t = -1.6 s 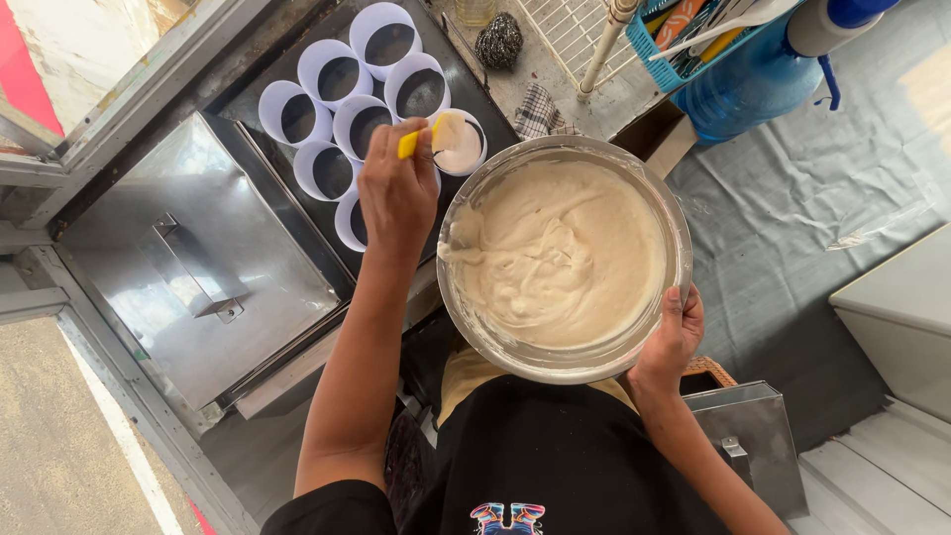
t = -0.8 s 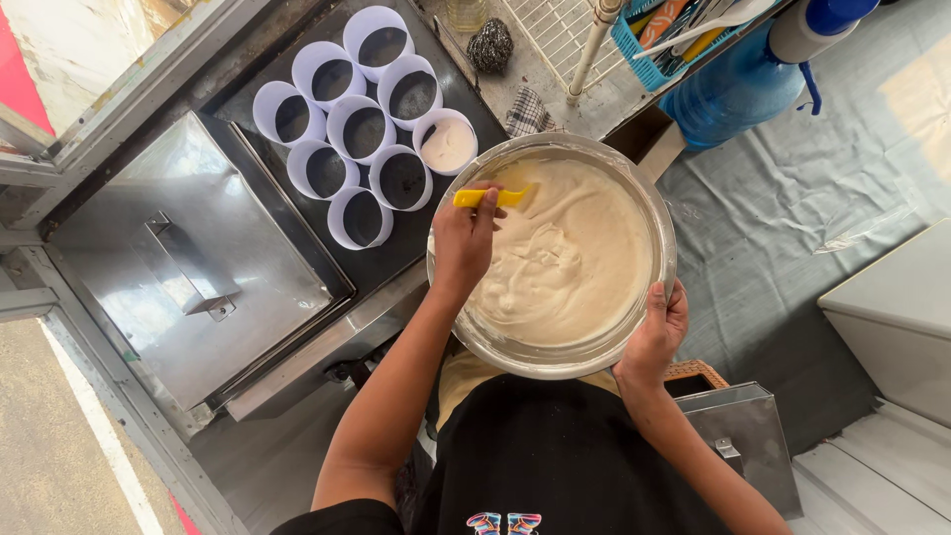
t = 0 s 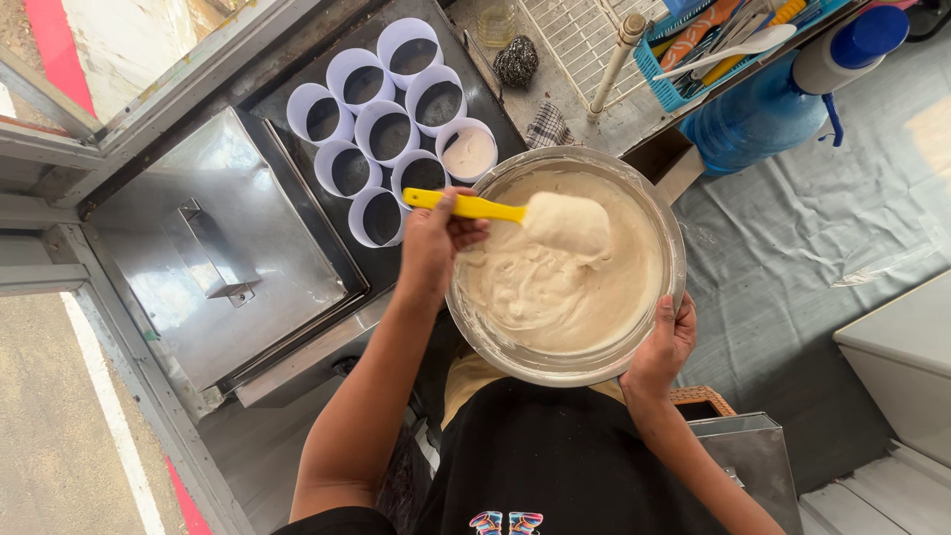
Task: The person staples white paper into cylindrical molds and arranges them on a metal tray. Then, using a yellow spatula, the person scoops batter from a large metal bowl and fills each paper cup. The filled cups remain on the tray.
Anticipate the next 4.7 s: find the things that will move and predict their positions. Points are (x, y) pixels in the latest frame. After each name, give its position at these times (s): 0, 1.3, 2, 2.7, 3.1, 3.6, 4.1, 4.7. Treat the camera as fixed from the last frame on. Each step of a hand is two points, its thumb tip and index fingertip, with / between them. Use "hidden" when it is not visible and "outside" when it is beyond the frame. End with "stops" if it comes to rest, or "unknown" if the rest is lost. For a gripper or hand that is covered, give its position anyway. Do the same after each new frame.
yellow spatula: (508, 213) (482, 200) (406, 160) (385, 160) (509, 255) (402, 203) (386, 176) (521, 210)
left hand: (445, 189)/(469, 195) (472, 185)/(474, 190) (348, 155)/(372, 155) (355, 173)/(370, 167) (481, 237)/(498, 242) (337, 206)/(357, 203) (373, 172)/(373, 171) (501, 195)/(512, 196)

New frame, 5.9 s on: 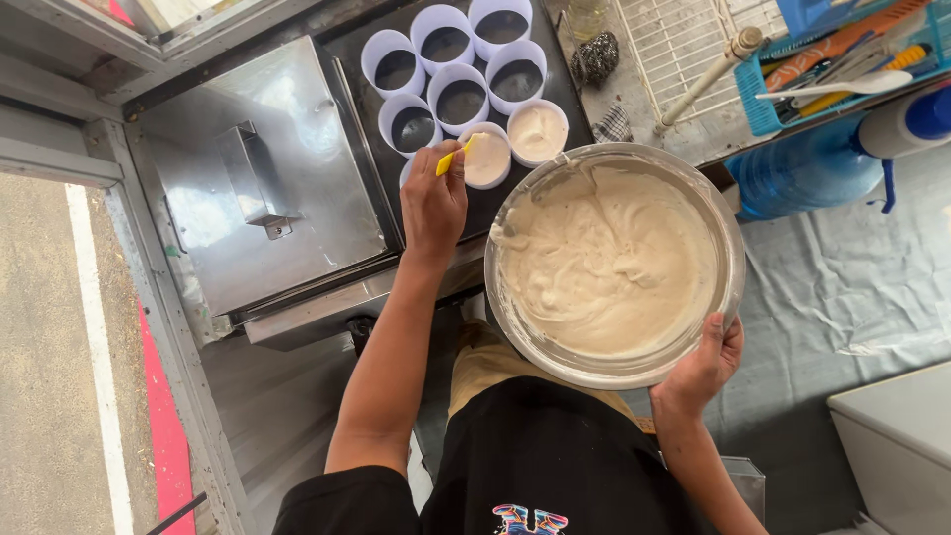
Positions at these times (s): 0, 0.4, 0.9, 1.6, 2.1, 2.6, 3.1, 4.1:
yellow spatula: (461, 152) (470, 177) (567, 253) (455, 139) (435, 161) (542, 237) (429, 157) (577, 239)
left hand: (455, 147)/(452, 142) (450, 179)/(455, 177) (523, 223)/(539, 234) (450, 132)/(449, 127) (424, 162)/(429, 155) (512, 213)/(524, 219) (392, 153)/(409, 150) (546, 214)/(561, 221)

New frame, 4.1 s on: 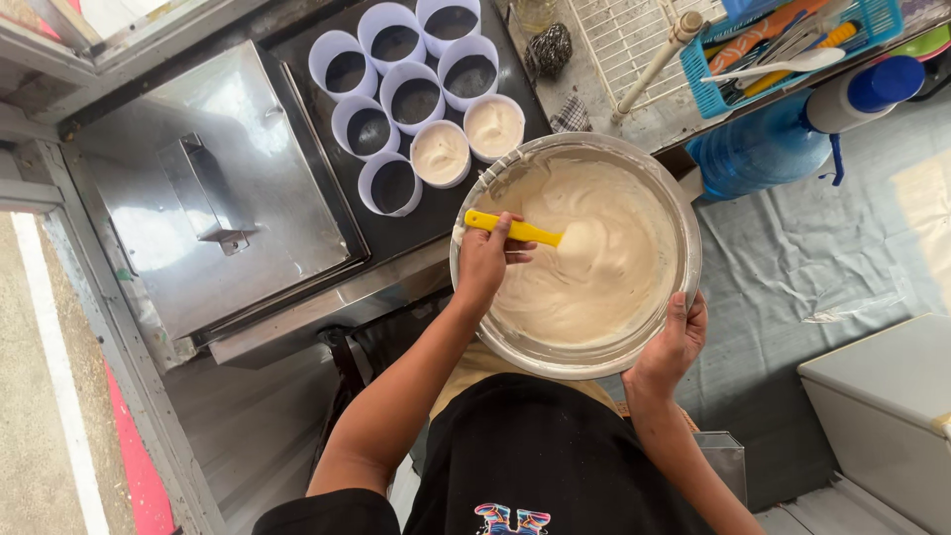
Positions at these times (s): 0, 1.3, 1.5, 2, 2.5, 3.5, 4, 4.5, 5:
yellow spatula: (538, 235) (435, 35) (413, 56) (555, 196) (548, 218) (440, 42) (509, 207) (524, 214) (444, 35)
left hand: (505, 212)/(521, 218) (435, 27)/(435, 29) (402, 43)/(407, 47) (534, 178)/(547, 183) (497, 181)/(513, 192) (431, 31)/(429, 31) (496, 186)/(504, 192) (474, 178)/(491, 190) (441, 20)/(436, 20)
right hand: (681, 293)/(672, 294) (677, 287)/(666, 293) (673, 288)/(664, 286) (670, 292)/(654, 303) (673, 292)/(658, 305) (674, 281)/(661, 284) (678, 277)/(665, 290) (684, 276)/(671, 289) (681, 272)/(668, 282)

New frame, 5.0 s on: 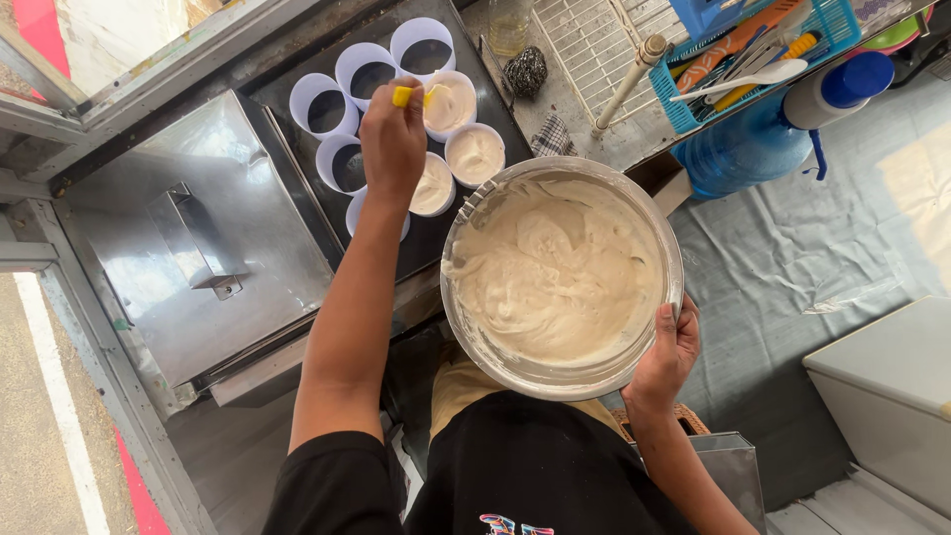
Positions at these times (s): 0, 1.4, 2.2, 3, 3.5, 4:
yellow spatula: (422, 98) (499, 250) (405, 107) (440, 284) (462, 265) (448, 160)
left hand: (418, 86)/(414, 84) (444, 227)/(465, 231) (370, 94)/(383, 94) (422, 280)/(431, 275) (406, 255)/(426, 253) (439, 164)/(438, 156)
right hand: (667, 307)/(655, 317) (668, 305)/(659, 319) (675, 307)/(661, 318) (683, 303)/(676, 292) (682, 305)/(674, 311) (675, 300)/(665, 299)

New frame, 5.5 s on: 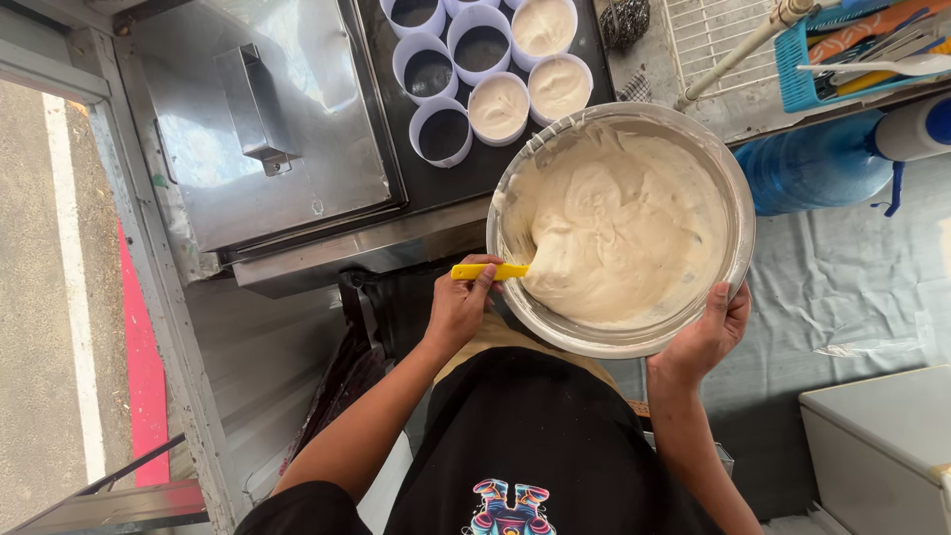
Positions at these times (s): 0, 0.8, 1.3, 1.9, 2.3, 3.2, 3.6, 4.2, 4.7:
yellow spatula: (507, 272) (472, 203) (405, 116) (400, 146) (515, 240) (399, 130) (408, 137) (503, 259) (512, 247)
left hand: (492, 264)/(502, 260) (403, 198)/(429, 194) (398, 115)/(397, 110) (372, 152)/(383, 146) (498, 227)/(509, 232) (370, 122)/(379, 123) (392, 132)/(394, 126) (486, 244)/(490, 245) (457, 230)/(478, 234)

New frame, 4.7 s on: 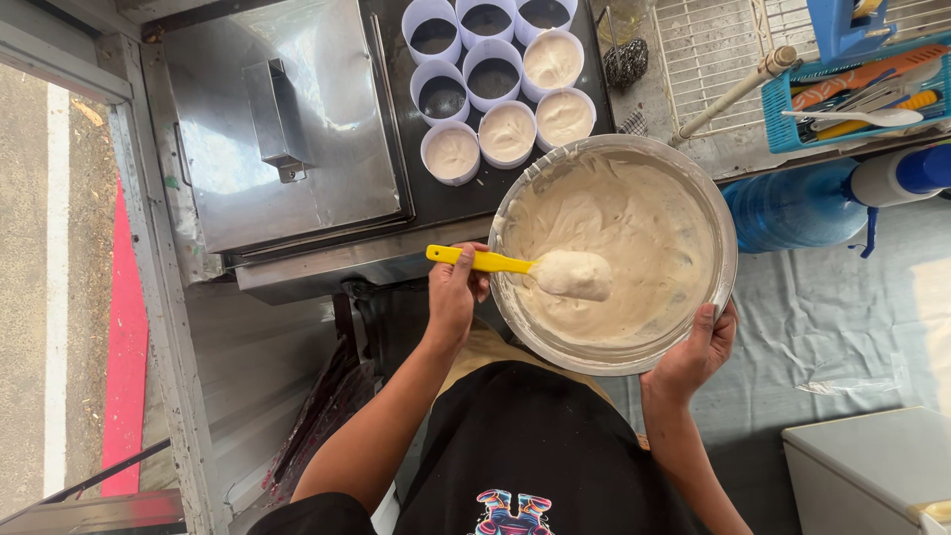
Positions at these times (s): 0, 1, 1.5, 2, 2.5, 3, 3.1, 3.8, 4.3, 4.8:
yellow spatula: (517, 266) (411, 157) (399, 152) (414, 146) (500, 232) (498, 249) (486, 235) (412, 152) (489, 119) (483, 203)
left hand: (465, 246)/(485, 251) (387, 153)/(391, 148) (389, 162)/(391, 155) (403, 150)/(404, 144) (496, 221)/(492, 221) (451, 227)/(470, 232) (432, 220)/(451, 222) (382, 140)/(389, 143) (477, 116)/(474, 111) (454, 208)/(461, 203)
right hand: (710, 306)/(702, 315) (706, 304)/(702, 300) (709, 299)/(703, 300) (713, 302)/(706, 292) (709, 301)/(697, 311) (710, 304)/(703, 312) (710, 304)/(705, 311) (712, 301)/(701, 314) (711, 301)/(705, 312) (711, 303)/(704, 307)

